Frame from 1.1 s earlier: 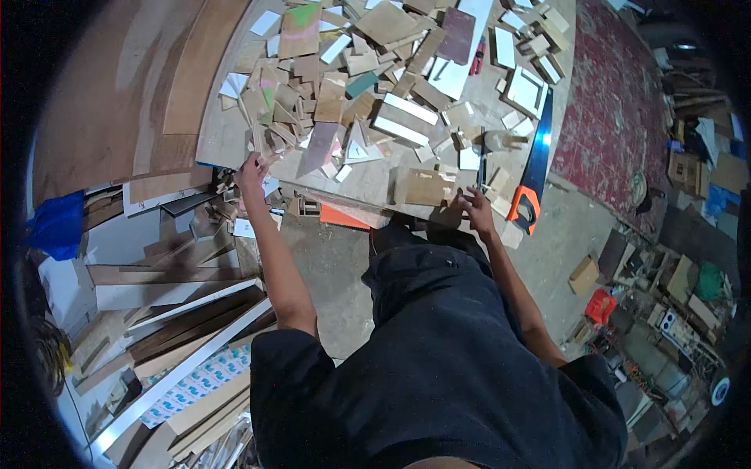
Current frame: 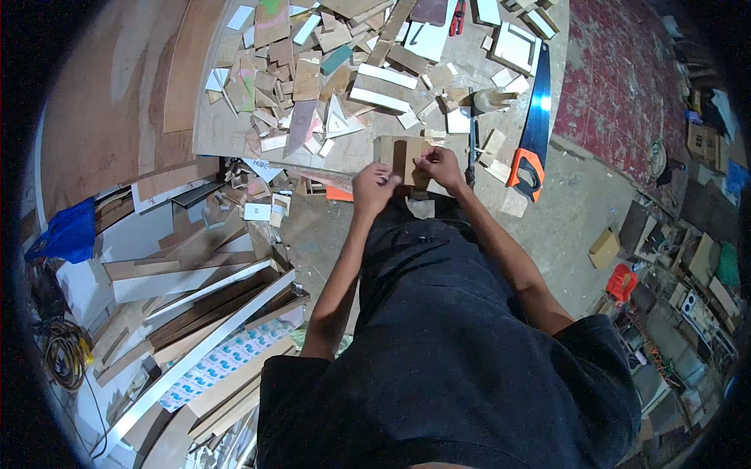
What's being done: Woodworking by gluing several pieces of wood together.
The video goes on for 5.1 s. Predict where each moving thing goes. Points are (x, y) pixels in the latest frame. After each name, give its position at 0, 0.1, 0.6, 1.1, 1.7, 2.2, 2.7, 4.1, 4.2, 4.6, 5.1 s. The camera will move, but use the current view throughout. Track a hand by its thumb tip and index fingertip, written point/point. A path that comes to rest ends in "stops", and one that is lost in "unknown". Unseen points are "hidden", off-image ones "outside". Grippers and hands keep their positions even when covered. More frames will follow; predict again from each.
narrow tan wood strip: (413, 162) (402, 159) (399, 156) (394, 156) (392, 156) (392, 153) (390, 149) (425, 135) (421, 118) (457, 59) (460, 53)
left hand: (400, 178)/(391, 169) (385, 169)/(378, 162) (383, 157)/(375, 152) (384, 154)/(375, 151) (386, 155)/(374, 151) (387, 151)/(374, 150) (386, 149)/(376, 150) (393, 162)/(376, 151) (391, 162)/(374, 151) (388, 167)/(372, 155) (381, 176)/(373, 157)
right hand: (416, 159)/(419, 159) (408, 159)/(414, 156) (404, 154)/(407, 149) (399, 157)/(403, 152) (399, 157)/(404, 149) (396, 162)/(403, 152) (396, 177)/(402, 125) (445, 139)/(450, 128) (448, 114)/(445, 114) (440, 58)/(446, 64) (412, 57)/(445, 46)

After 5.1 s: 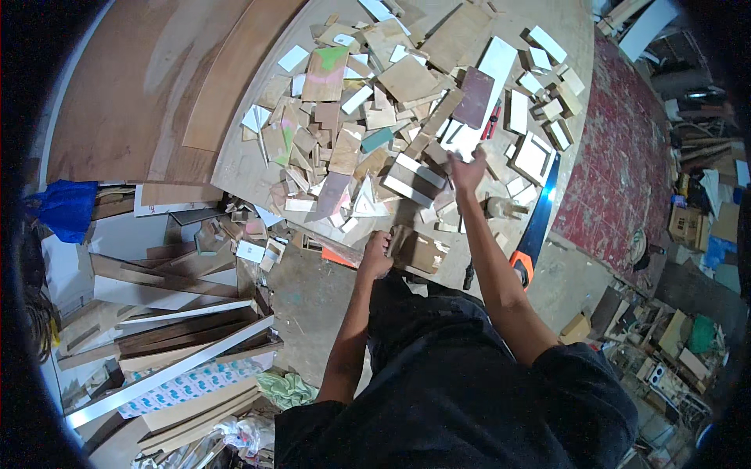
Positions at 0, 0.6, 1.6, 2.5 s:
small white-faced wood strip: hidden hidden (405, 158) (409, 249)
right hand: (445, 153)/(476, 148) (368, 117)/(357, 93) (406, 164)/(395, 171) (413, 252)/(415, 253)

